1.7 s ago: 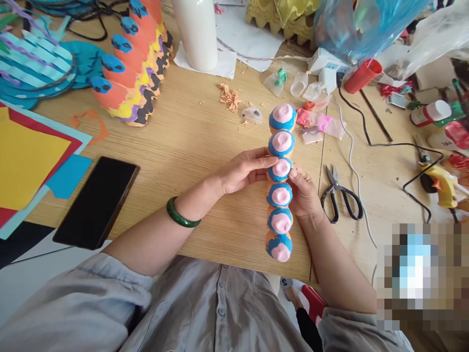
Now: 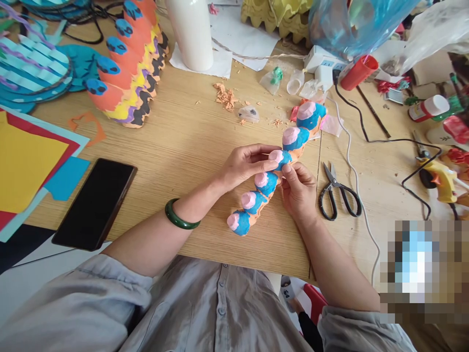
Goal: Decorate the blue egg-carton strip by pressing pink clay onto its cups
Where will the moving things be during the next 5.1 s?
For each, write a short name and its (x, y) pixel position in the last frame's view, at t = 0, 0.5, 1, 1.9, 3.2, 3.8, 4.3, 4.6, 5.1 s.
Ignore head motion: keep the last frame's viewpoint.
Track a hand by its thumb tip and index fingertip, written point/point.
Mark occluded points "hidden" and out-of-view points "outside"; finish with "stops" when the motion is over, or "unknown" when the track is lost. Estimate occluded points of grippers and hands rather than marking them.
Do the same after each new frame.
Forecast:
blue egg-carton strip with pink clay: (276, 166) (274, 168) (271, 171) (276, 176) (296, 162) (282, 138) (285, 139) (285, 141) (279, 149)
left hand: (280, 164)/(282, 152) (282, 160)/(280, 155) (276, 155)/(275, 158) (277, 147)/(275, 158) (287, 168)/(282, 181) (280, 160)/(275, 168) (278, 159)/(274, 165) (280, 162)/(273, 168) (279, 161)/(269, 170)
right hand: (284, 164)/(283, 174) (280, 168)/(278, 176) (275, 170)/(274, 178) (290, 164)/(284, 174) (307, 159)/(300, 169) (293, 165)/(283, 166) (289, 166)/(281, 172) (286, 166)/(283, 175) (280, 169)/(280, 176)

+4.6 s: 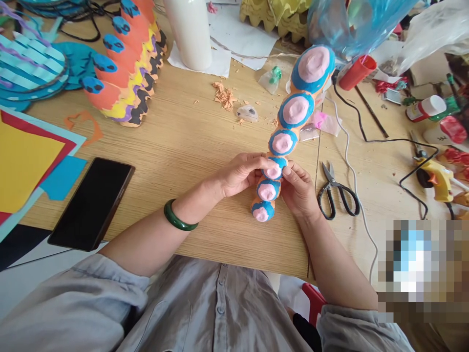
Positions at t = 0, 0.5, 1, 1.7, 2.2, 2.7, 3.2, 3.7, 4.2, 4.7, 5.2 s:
blue egg-carton strip with pink clay: (284, 141) (277, 149) (281, 148) (291, 141) (295, 139) (287, 139) (282, 141) (280, 143) (281, 145) (278, 137) (297, 120)
left hand: (279, 161)/(271, 167) (277, 160)/(268, 170) (288, 170)/(282, 175) (291, 178)/(274, 173) (283, 160)/(277, 172) (282, 162)/(274, 171) (282, 159)/(271, 172) (288, 166)/(280, 169) (283, 162)/(275, 162) (277, 149)/(266, 157) (282, 164)/(283, 144)
right hand: (285, 166)/(282, 175) (279, 168)/(279, 175) (283, 165)/(282, 178) (297, 161)/(286, 169) (298, 165)/(289, 174) (287, 166)/(284, 179) (282, 169)/(280, 180) (282, 164)/(281, 177) (302, 154)/(282, 160) (283, 170)/(273, 167) (285, 163)/(283, 156)

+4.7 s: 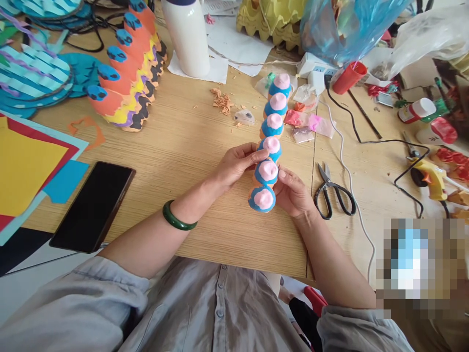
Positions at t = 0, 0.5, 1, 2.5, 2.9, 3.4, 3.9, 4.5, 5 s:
blue egg-carton strip with pink clay: (272, 140) (289, 124) (290, 121) (290, 116) (291, 120) (283, 132) (281, 136) (282, 142) (295, 138)
left hand: (271, 151)/(262, 159) (276, 165)/(278, 147) (274, 163)/(279, 146) (270, 157)/(277, 151) (272, 151)/(281, 149) (276, 156)/(284, 156) (276, 168)/(275, 135) (276, 174)/(276, 141) (275, 174)/(276, 147)
right hand: (278, 171)/(269, 169) (279, 165)/(279, 158) (280, 164)/(279, 157) (273, 170)/(279, 158) (279, 166)/(279, 157) (285, 164)/(279, 166) (282, 165)/(277, 160) (279, 166)/(277, 164) (277, 168)/(279, 164)

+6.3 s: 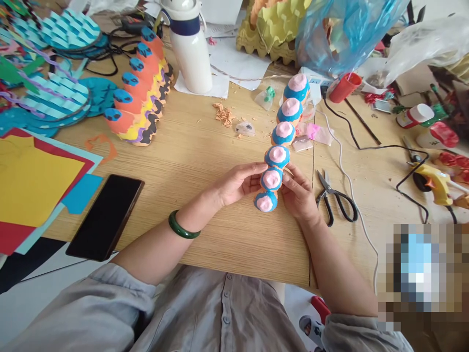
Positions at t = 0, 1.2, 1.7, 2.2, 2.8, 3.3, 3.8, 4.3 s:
blue egg-carton strip with pink clay: (282, 143) (254, 173) (276, 167) (296, 161) (238, 193) (229, 201) (229, 205) (227, 206)
left hand: (269, 164)/(272, 170) (251, 195)/(255, 195) (236, 172)/(239, 162) (253, 145)/(259, 131) (246, 233)/(247, 225) (238, 252)/(244, 241) (241, 259)/(243, 240) (241, 265)/(244, 246)
right hand: (282, 174)/(278, 163) (257, 189)/(256, 182) unknown

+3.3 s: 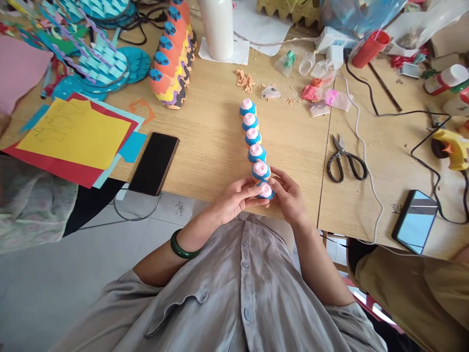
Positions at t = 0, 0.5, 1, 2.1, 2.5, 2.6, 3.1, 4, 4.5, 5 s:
small bag of bright pink clay: (335, 99) (335, 99) (335, 99) (335, 99) (335, 99) (335, 99) (335, 99) (335, 94) (345, 94) (342, 87)
left hand: (264, 186)/(267, 184) (266, 193)/(266, 185) (266, 197)/(266, 189) (261, 190)/(254, 165) (252, 182)/(243, 162) (248, 179)/(241, 162) (230, 166)/(232, 156) (233, 169)/(240, 165) stops
right hand: (268, 177)/(265, 169) (265, 186)/(264, 181) (262, 188)/(264, 182) (264, 182)/(263, 174) (278, 166)/(273, 165) (280, 164)/(275, 163) (284, 141)/(277, 141) (332, 107)/(333, 100) (320, 100)/(318, 96) (317, 91)/(315, 86)

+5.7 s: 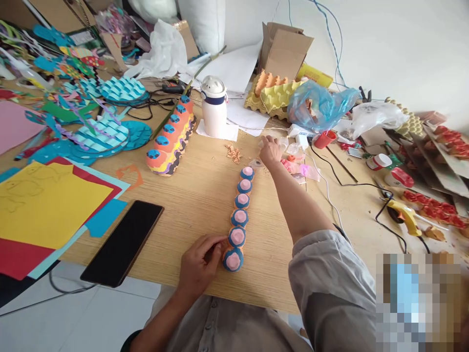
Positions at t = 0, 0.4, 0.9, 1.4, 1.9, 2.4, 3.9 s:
small bag of red clay: (290, 166) (290, 166) (290, 166) (290, 166) (286, 162) (295, 184) (290, 232)
small bag of green clay: (268, 143) (267, 147) (270, 156) stops
right hand: (266, 148)/(260, 139) (271, 148)/(264, 146) (301, 162)/(296, 154) (292, 165)/(292, 164) (291, 162)/(289, 159) (305, 187)/(296, 175) (299, 234)/(289, 230)

